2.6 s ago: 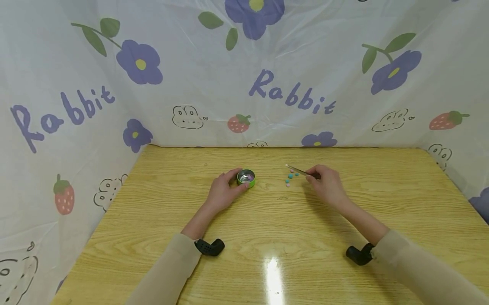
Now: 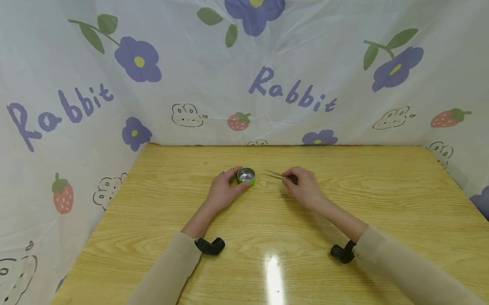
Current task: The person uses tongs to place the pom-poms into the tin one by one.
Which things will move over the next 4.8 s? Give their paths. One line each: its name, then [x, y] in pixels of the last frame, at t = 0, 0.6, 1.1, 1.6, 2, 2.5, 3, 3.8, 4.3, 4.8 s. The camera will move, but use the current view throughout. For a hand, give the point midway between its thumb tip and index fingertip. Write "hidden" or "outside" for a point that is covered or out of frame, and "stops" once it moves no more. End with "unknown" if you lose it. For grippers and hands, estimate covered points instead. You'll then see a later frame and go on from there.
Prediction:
metal tweezers: [280, 176] [291, 177] [304, 176] [306, 177] [307, 177] [306, 178] [307, 179] [307, 177] [303, 176] [298, 173]
large turquoise pom-pom: [290, 174] [290, 174] [290, 174] [290, 174] [290, 174] [290, 174] [291, 175] [290, 174] [287, 171] [282, 168]
right hand: [275, 179] [289, 180] [297, 178] [301, 179] [302, 181] [302, 181] [303, 182] [302, 180] [298, 178] [292, 174]

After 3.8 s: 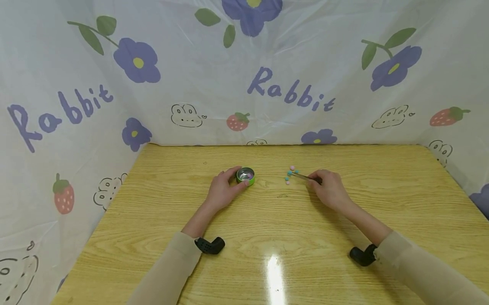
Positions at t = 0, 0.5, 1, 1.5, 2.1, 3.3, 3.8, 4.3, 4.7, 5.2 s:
metal tweezers: [306, 176] [302, 175] [297, 172] [282, 171] [268, 175] [264, 176] [275, 176] [284, 174] [297, 172] [309, 169]
large turquoise pom-pom: [290, 174] [286, 171] [281, 168] [266, 167] [253, 171] [245, 179] stops
right hand: [301, 180] [298, 178] [291, 174] [278, 174] [265, 178] [261, 180] [270, 179] [279, 177] [291, 174] [304, 171]

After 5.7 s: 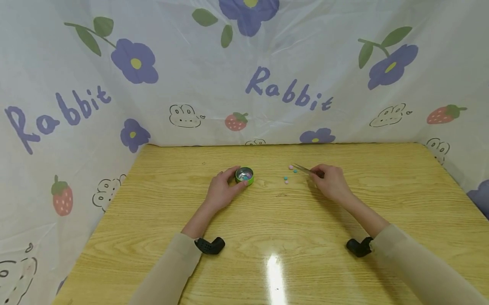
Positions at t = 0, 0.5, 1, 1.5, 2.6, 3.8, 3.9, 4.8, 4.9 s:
metal tweezers: [307, 170] [305, 171] [305, 172] [304, 170] [296, 169] [275, 177] [273, 176] [258, 175] [258, 175]
large pink pom-pom: [290, 168] [290, 168] [290, 168] [291, 166] [281, 164] [260, 170] [257, 171] [244, 170] [244, 170]
right hand: [302, 173] [300, 174] [299, 175] [298, 173] [290, 173] [269, 180] [267, 180] [255, 178] [255, 178]

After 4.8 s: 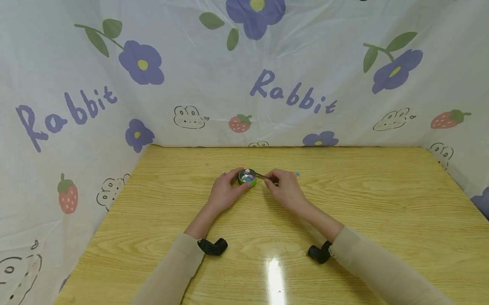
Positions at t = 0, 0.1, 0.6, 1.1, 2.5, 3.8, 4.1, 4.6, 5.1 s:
metal tweezers: [261, 176] [261, 176] [266, 175] [277, 175] [312, 176] [312, 178] [313, 178] [313, 176] [310, 172]
right hand: [258, 180] [258, 179] [261, 178] [273, 178] [308, 180] [308, 181] [309, 181] [309, 179] [306, 176]

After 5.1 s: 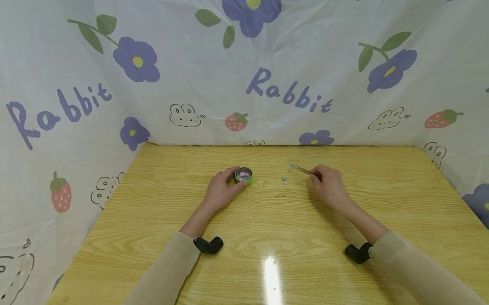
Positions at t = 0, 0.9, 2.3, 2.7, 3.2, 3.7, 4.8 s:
metal tweezers: [306, 171] [287, 170] [262, 176] [268, 178] [288, 174] [298, 178] [301, 180]
small turquoise pom-pom: [292, 166] [272, 164] [246, 172] hidden hidden hidden hidden
right hand: [302, 175] [283, 173] [259, 179] [263, 179] [283, 176] [294, 179] [297, 184]

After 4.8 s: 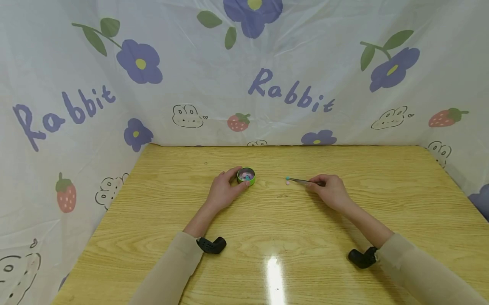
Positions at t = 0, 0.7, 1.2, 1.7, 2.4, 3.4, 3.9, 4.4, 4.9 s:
metal tweezers: [303, 180] [302, 178] [294, 174] [281, 171] [270, 172] [264, 173] [264, 174] [267, 174] [279, 174]
small turquoise pom-pom: [287, 179] [286, 173] [278, 169] [264, 167] [253, 170] [246, 170] hidden hidden hidden
right hand: [300, 183] [299, 179] [290, 175] [278, 174] [267, 175] [262, 176] [260, 176] [264, 176] [274, 177]

